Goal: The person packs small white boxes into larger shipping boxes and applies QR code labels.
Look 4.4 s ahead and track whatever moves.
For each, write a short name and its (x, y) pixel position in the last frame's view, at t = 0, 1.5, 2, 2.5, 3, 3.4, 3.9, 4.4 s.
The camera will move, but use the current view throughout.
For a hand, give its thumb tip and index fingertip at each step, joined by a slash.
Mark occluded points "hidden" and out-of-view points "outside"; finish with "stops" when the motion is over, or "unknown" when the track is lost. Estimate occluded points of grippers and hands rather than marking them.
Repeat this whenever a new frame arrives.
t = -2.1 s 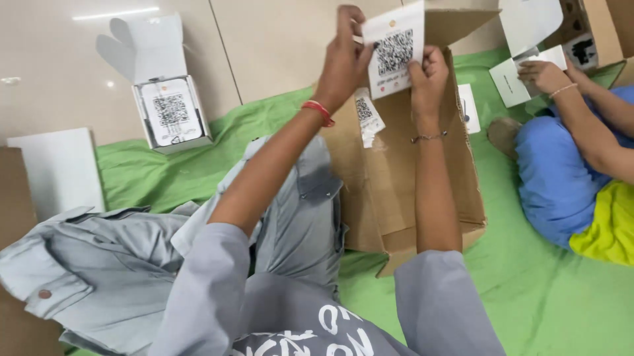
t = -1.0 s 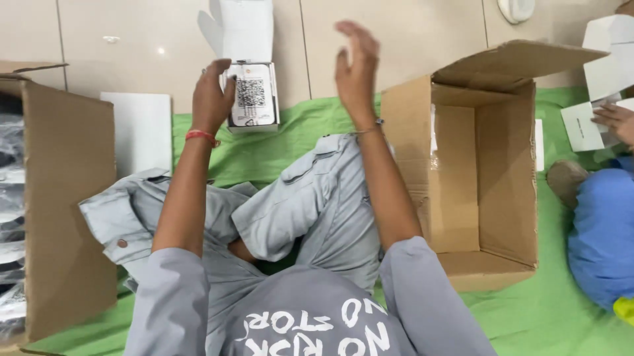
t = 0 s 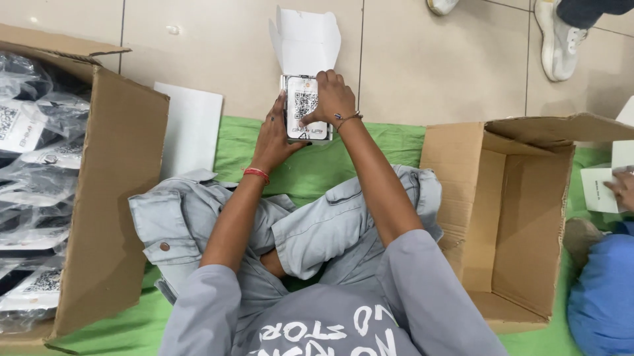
plastic-wrapped QR code device: (306, 107) (300, 106) (288, 111) (234, 117) outside outside outside outside
left hand: (307, 142)/(278, 91) (304, 137)/(280, 98) (282, 97)/(298, 94) (235, 100)/(234, 79) (4, 133)/outside outside outside outside
right hand: (303, 127)/(321, 82) (313, 109)/(306, 85) (307, 135)/(296, 108) (256, 99)/(257, 76) (52, 128)/(44, 95) outside outside (4, 185)/outside

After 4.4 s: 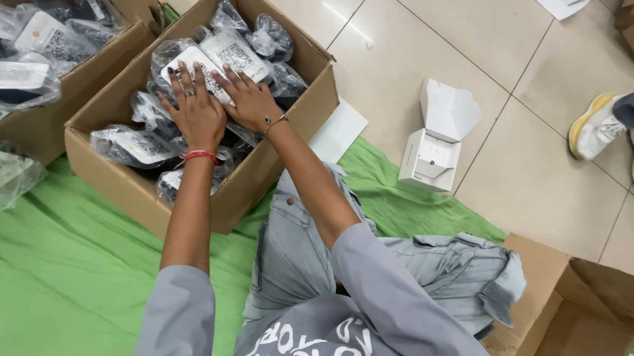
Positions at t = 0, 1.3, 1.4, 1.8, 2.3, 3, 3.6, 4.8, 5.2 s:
small white box with lid: (432, 155) (432, 155) (433, 145) (442, 149) (452, 140) (441, 149) (442, 153) (442, 159) (440, 153)
left hand: (211, 96)/(196, 63) (422, 127)/(403, 98) (427, 113)/(402, 90) (428, 123)/(430, 106) (450, 131)/(453, 99) (423, 144)/(449, 117) (426, 145)/(451, 119) (426, 160)/(436, 123) (430, 144)/(435, 119)
right hand: (223, 103)/(215, 70) (498, 118)/(474, 120) (484, 122)/(472, 126) (506, 121)/(477, 122) (517, 125)/(483, 127) (445, 168)/(472, 135) (450, 172)/(472, 139) (448, 198)/(483, 149) (446, 186)/(470, 146)

